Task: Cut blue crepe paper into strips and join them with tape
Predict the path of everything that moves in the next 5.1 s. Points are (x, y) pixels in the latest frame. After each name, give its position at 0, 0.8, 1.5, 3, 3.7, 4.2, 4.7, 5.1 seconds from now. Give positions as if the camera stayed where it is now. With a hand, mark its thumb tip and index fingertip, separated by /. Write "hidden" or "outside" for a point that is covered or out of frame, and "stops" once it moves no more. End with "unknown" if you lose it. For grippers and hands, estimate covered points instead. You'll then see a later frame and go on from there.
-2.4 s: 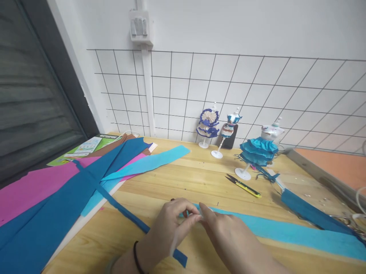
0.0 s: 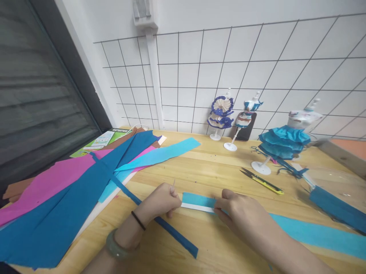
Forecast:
light blue crepe paper strip: (280, 225) (280, 225) (280, 225) (301, 227) (305, 228) (304, 227) (303, 226) (299, 225)
roll of white double-sided tape: (220, 215) (225, 221) (225, 224) (248, 236) (259, 244) (258, 245) (260, 247) (261, 249)
left hand: (180, 205)/(174, 209) (177, 205)/(177, 208) (176, 205)/(176, 207) (196, 204)/(192, 201) (200, 205)/(192, 200) stops
right hand: (221, 206)/(223, 217) (221, 206)/(221, 216) (221, 208)/(225, 221) (241, 214)/(242, 229) (261, 225)/(243, 231) (256, 223)/(245, 229) (252, 226)/(242, 228) (252, 231)/(243, 230)

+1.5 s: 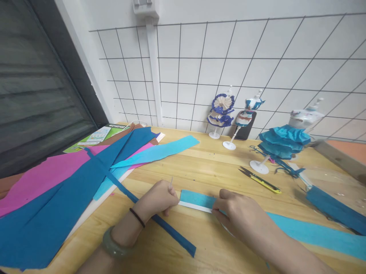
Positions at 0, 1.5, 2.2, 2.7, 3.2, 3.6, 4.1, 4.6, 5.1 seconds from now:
light blue crepe paper strip: (277, 224) (303, 228) (306, 228) (306, 227) (305, 226) (301, 225) stops
roll of white double-sided tape: (224, 222) (246, 235) (257, 243) (257, 244) (258, 245) (260, 247) (262, 250) (265, 253) (313, 263)
left hand: (174, 203)/(174, 205) (195, 202)/(190, 199) (198, 203)/(191, 198) (199, 204)/(190, 197) (199, 204)/(190, 198) (199, 205)/(190, 198) (191, 199)/(193, 201) (224, 250)/(227, 222) (224, 248)/(233, 224)
right hand: (220, 207)/(223, 220) (240, 213)/(241, 227) (259, 224)/(241, 229) (254, 222)/(243, 228) (250, 224)/(240, 226) (250, 230)/(241, 229) (249, 228)/(240, 227) (261, 230)/(235, 217) (308, 252)/(287, 247)

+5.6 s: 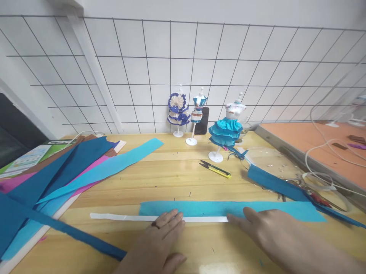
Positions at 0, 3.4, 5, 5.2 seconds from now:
light blue crepe paper strip: (229, 209) (238, 216) stops
left hand: (179, 256)/(190, 225) (197, 215)/(206, 213) (227, 224)/(229, 207) (232, 228)/(231, 209)
right hand: (249, 217)/(240, 225) (280, 245)/(248, 238) (264, 236)/(264, 251) (271, 245)/(263, 255)

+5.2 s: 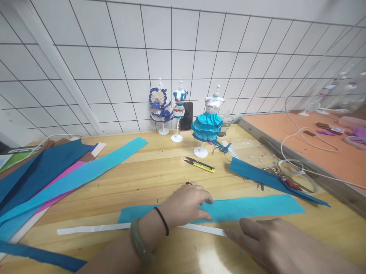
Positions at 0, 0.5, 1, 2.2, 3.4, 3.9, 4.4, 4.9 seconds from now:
light blue crepe paper strip: (217, 210) (221, 209) (221, 207) (224, 206) (224, 206) (210, 209) stops
left hand: (213, 224)/(213, 205) (225, 222)/(210, 207) (220, 221)/(210, 207) (231, 217)/(211, 205) (233, 216)/(211, 205) (211, 188)/(205, 194) outside/(211, 232) (188, 262)/(178, 225)
right hand: (247, 239)/(240, 249) (246, 226)/(231, 229) unknown

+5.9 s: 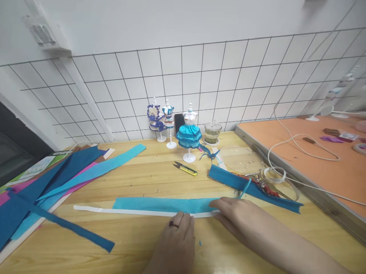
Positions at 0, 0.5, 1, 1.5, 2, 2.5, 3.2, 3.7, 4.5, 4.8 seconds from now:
light blue crepe paper strip: (182, 205) (182, 205) (182, 205) (185, 204) (177, 205) (175, 205) (173, 204) stops
roll of white double-sided tape: (226, 216) (255, 227) (266, 231) (262, 223) hidden hidden hidden hidden hidden hidden
left hand: (189, 238)/(194, 221) (187, 237)/(195, 220) (189, 233)/(196, 218) (197, 215)/(201, 214) (209, 214)/(211, 218) (209, 209)/(210, 216) (210, 208)/(207, 215) (209, 203)/(213, 207) (242, 212)/(233, 208) (242, 206)/(231, 208)
right hand: (222, 211)/(219, 219) (240, 210)/(245, 219) (261, 240)/(245, 223) (257, 218)/(261, 234) (264, 215)/(259, 221) (255, 207)/(256, 213) (251, 209)/(253, 212) (257, 211)/(257, 215) (262, 212)/(259, 215) (260, 214)/(255, 216)

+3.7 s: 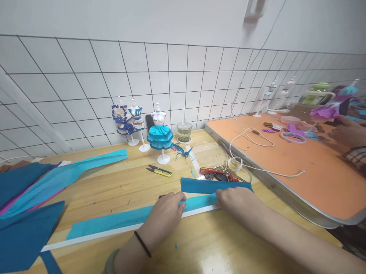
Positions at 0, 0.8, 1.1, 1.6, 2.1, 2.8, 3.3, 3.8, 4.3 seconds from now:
roll of white double-sided tape: hidden hidden hidden hidden hidden hidden hidden (250, 211) (259, 215)
left hand: (183, 204)/(187, 206) (212, 205)/(205, 202) (212, 199)/(203, 203) (212, 200)/(205, 201) (213, 200)/(207, 202) (173, 209)/(174, 213) (219, 234)/(219, 224) (218, 229)/(222, 223) (232, 233)/(229, 216)
right hand: (223, 200)/(224, 203) (227, 200)/(225, 204) (226, 202)/(222, 205) (225, 202)/(223, 207) (224, 202)/(222, 207) (217, 206)/(221, 203) (219, 203)/(218, 196) (238, 200)/(241, 197) (240, 199)/(247, 196)

